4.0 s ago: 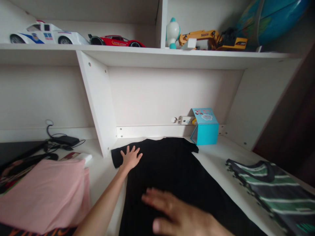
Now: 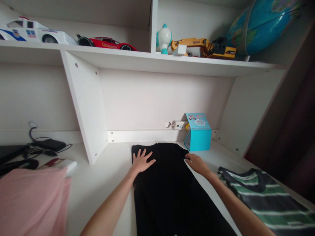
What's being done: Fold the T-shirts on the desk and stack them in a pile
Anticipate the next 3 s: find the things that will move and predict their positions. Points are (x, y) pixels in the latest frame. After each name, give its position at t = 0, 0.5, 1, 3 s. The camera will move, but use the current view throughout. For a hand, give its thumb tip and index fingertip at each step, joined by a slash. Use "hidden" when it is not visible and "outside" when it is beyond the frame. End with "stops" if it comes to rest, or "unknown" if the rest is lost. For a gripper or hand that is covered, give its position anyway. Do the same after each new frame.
black T-shirt with colorful print: (170, 190) (166, 182) stops
left hand: (155, 160)/(152, 152) (145, 150)/(146, 146) (137, 148)/(139, 145) (138, 148)/(140, 146)
right hand: (187, 159)/(185, 158) (181, 149)/(182, 148) (182, 147)/(184, 147) (182, 143)/(183, 146)

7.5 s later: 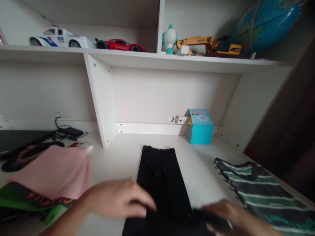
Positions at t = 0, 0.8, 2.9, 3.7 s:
black T-shirt with colorful print: (162, 193) (160, 173) (178, 177) (178, 184)
left hand: (144, 210)/(150, 211) (149, 148)/(151, 146) (170, 164)/(174, 158) (163, 173)/(160, 159)

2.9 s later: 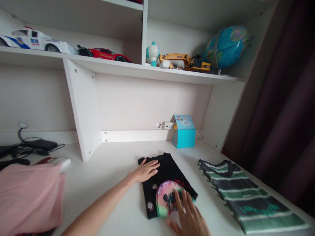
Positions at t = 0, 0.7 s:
black T-shirt with colorful print: (166, 185) (167, 192)
left hand: (158, 172)/(162, 165) (151, 183)/(148, 168)
right hand: (170, 218)/(175, 194) (185, 185)/(185, 185)

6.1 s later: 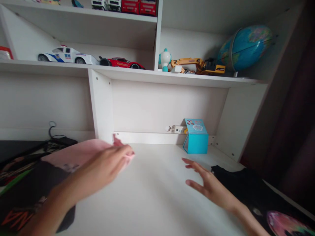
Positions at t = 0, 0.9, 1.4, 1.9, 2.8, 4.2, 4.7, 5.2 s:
pink T-shirt: (86, 156) (190, 216) (188, 220) (177, 158) (165, 196) (159, 190) (155, 191) (155, 192)
left hand: (123, 160)/(126, 160) (162, 206)/(157, 208) (134, 211)/(126, 214) (135, 113)/(136, 114) (137, 219)/(145, 219) (147, 169)/(145, 161) (114, 157)/(112, 155) (114, 162)/(113, 160)
right hand: (190, 183)/(185, 163) (227, 216)/(211, 210) unknown

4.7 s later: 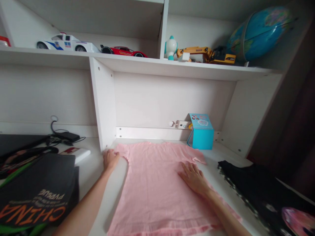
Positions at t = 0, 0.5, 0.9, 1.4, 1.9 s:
left hand: (117, 150)/(115, 149) (117, 156)/(116, 154) (120, 146)/(121, 146) (112, 147)/(112, 145) (138, 163)/(138, 156)

